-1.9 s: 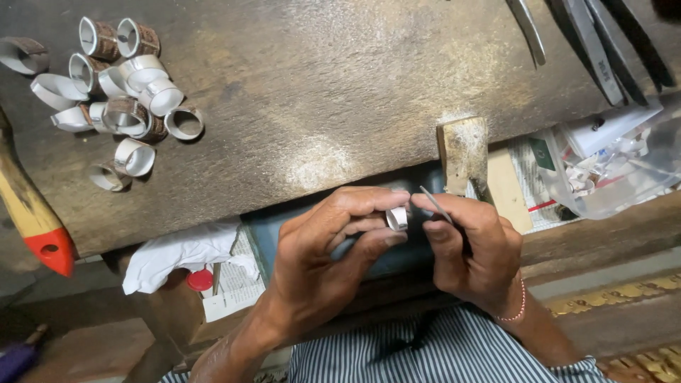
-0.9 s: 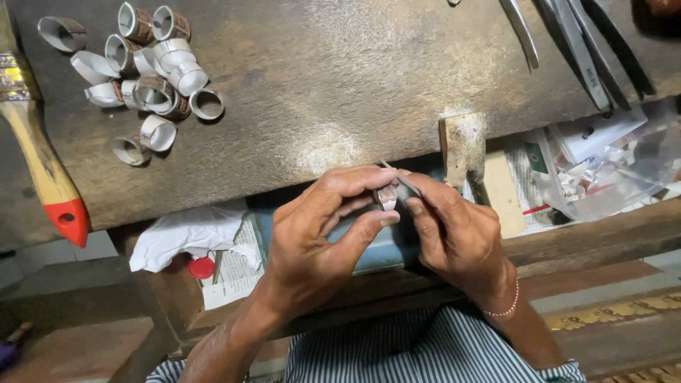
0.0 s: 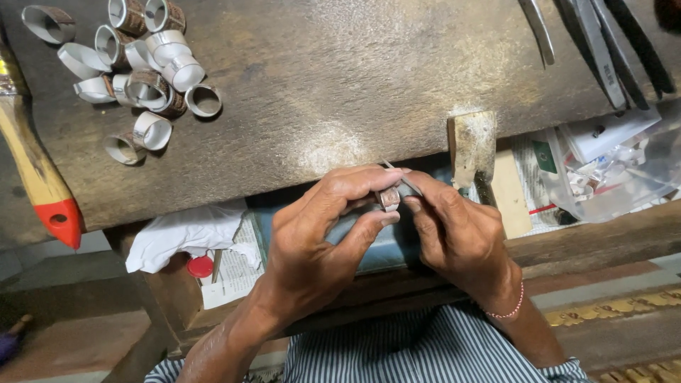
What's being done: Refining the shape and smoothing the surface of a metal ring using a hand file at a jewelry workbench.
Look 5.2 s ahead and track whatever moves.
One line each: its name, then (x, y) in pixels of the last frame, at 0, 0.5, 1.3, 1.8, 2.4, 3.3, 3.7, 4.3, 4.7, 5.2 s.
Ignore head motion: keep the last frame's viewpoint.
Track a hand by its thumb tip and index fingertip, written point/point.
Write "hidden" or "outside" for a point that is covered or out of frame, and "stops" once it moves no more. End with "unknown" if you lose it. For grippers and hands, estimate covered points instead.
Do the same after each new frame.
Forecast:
wide silver ring: (388, 198) (395, 207) (390, 201) (394, 204) (395, 205) (396, 200) (400, 204) stops
small metal hand file: (406, 182) (419, 185) (421, 191) (425, 202) (434, 202) (427, 203) (432, 204) (439, 207) (428, 209) (419, 207)
left hand: (395, 208)/(389, 180) (403, 222)/(401, 189) (396, 212)/(395, 184) (398, 220)/(391, 185) (390, 215)/(398, 184) (396, 224)/(398, 181) (401, 225)/(402, 187) (399, 225)/(401, 193) (406, 224)/(400, 187) (407, 225)/(401, 191)
right hand: (414, 199)/(410, 176) (431, 207)/(426, 182) (435, 210)/(432, 188) (431, 214)/(431, 195) (439, 216)/(440, 196) (433, 217)/(432, 196) (435, 216)/(435, 197) (441, 217)/(445, 197) (433, 222)/(436, 201) (424, 221)/(426, 199)

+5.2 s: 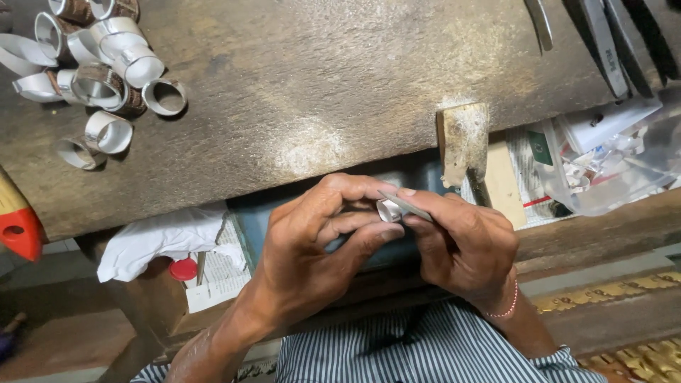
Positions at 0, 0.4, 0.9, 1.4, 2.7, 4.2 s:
wide silver ring: (389, 210) (390, 216) (377, 211) (374, 206) (319, 158) (424, 121)
small metal hand file: (408, 206) (406, 208) (409, 193) (402, 191) (370, 167) (491, 156)
left hand: (393, 228)/(386, 192) (397, 232)/(386, 203) (385, 232)/(368, 194) (379, 221)/(379, 209) (330, 171)/(308, 144) (429, 131)/(426, 104)
right hand: (413, 221)/(415, 197) (412, 224)/(410, 198) (419, 213)/(418, 190) (428, 217)/(419, 188) (412, 205)/(389, 175) (521, 198)/(516, 172)

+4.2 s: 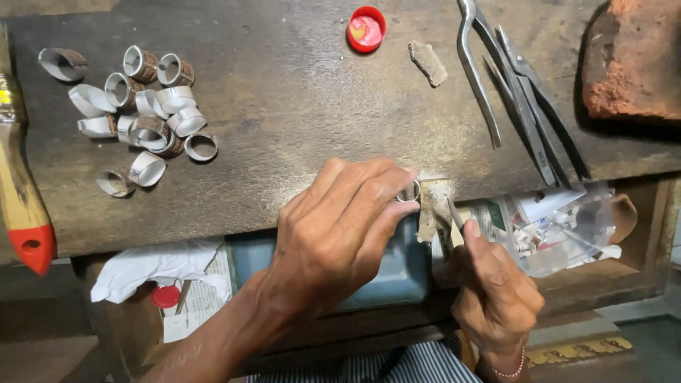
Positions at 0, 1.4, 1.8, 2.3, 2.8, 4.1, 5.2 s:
wide silver ring: (408, 190) (430, 173) (436, 175) (434, 177) (438, 177) (442, 181) (450, 180)
small metal hand file: (456, 217) (447, 206) (447, 211) (449, 208) (451, 205) (450, 207) (504, 211)
left hand: (411, 198)/(409, 179) (438, 180)/(430, 171) (446, 184)/(438, 170) (446, 185)/(436, 174) (446, 185)/(438, 172) (447, 186)/(439, 175) (460, 197)/(451, 172)
right hand: (479, 254)/(475, 232) (514, 242)/(469, 215) (507, 248)/(471, 220) (512, 241)/(476, 216) (496, 243)/(479, 213) (516, 223)/(476, 213) (551, 231)/(533, 222)

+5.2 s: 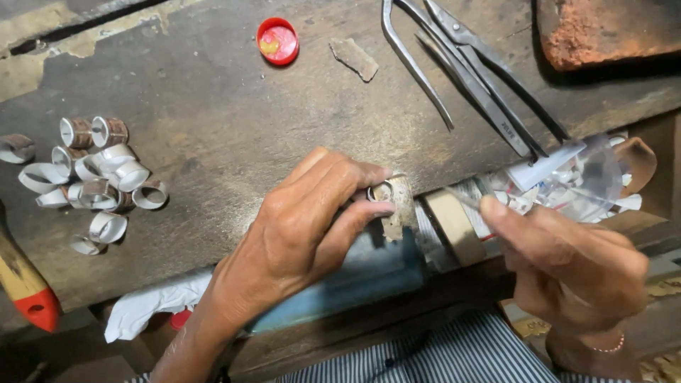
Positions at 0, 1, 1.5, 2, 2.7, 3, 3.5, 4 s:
wide silver ring: (380, 193) (384, 194) (383, 195) (387, 197) (387, 197) (390, 197) (391, 205) (391, 203)
small metal hand file: (467, 200) (410, 207) (409, 211) (407, 209) (400, 201) (402, 211) stops
left hand: (390, 210)/(382, 182) (392, 207)/(381, 189) (390, 199)/(369, 206) (397, 206)/(370, 205) (397, 211)/(376, 201) (394, 210)/(379, 198) (397, 219)/(378, 204) (398, 219)/(374, 209)
right hand: (522, 213)/(495, 210) (472, 228)/(434, 212) (472, 236)/(434, 220) (462, 239)/(430, 218) (451, 229)/(422, 207) (462, 238)/(423, 217) (458, 242)/(417, 214) (445, 245)/(418, 215)

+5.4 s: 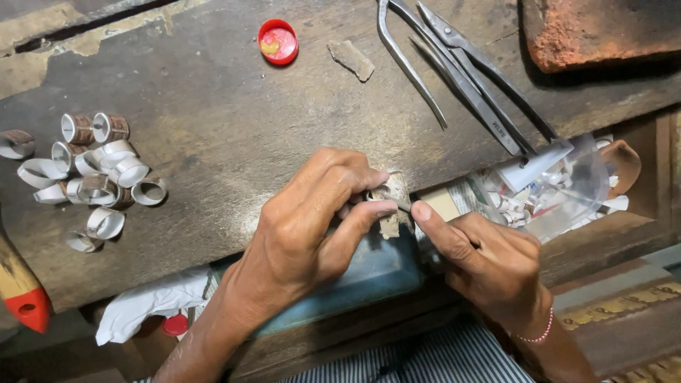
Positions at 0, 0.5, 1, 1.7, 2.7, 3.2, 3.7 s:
small metal hand file: (402, 205) (397, 201) (397, 196) (398, 189) stops
left hand: (389, 201)/(379, 182) (388, 207)/(379, 185) (387, 206)/(382, 184) (384, 199)/(378, 183) (380, 199)/(373, 182) (377, 200)/(371, 187) (375, 199)/(369, 186)
right hand: (459, 224)/(421, 210) (446, 227)/(421, 203) (442, 234)/(420, 196) (445, 197)/(417, 190) (455, 204)/(417, 188) (460, 205)/(422, 186) (457, 191)/(418, 183)

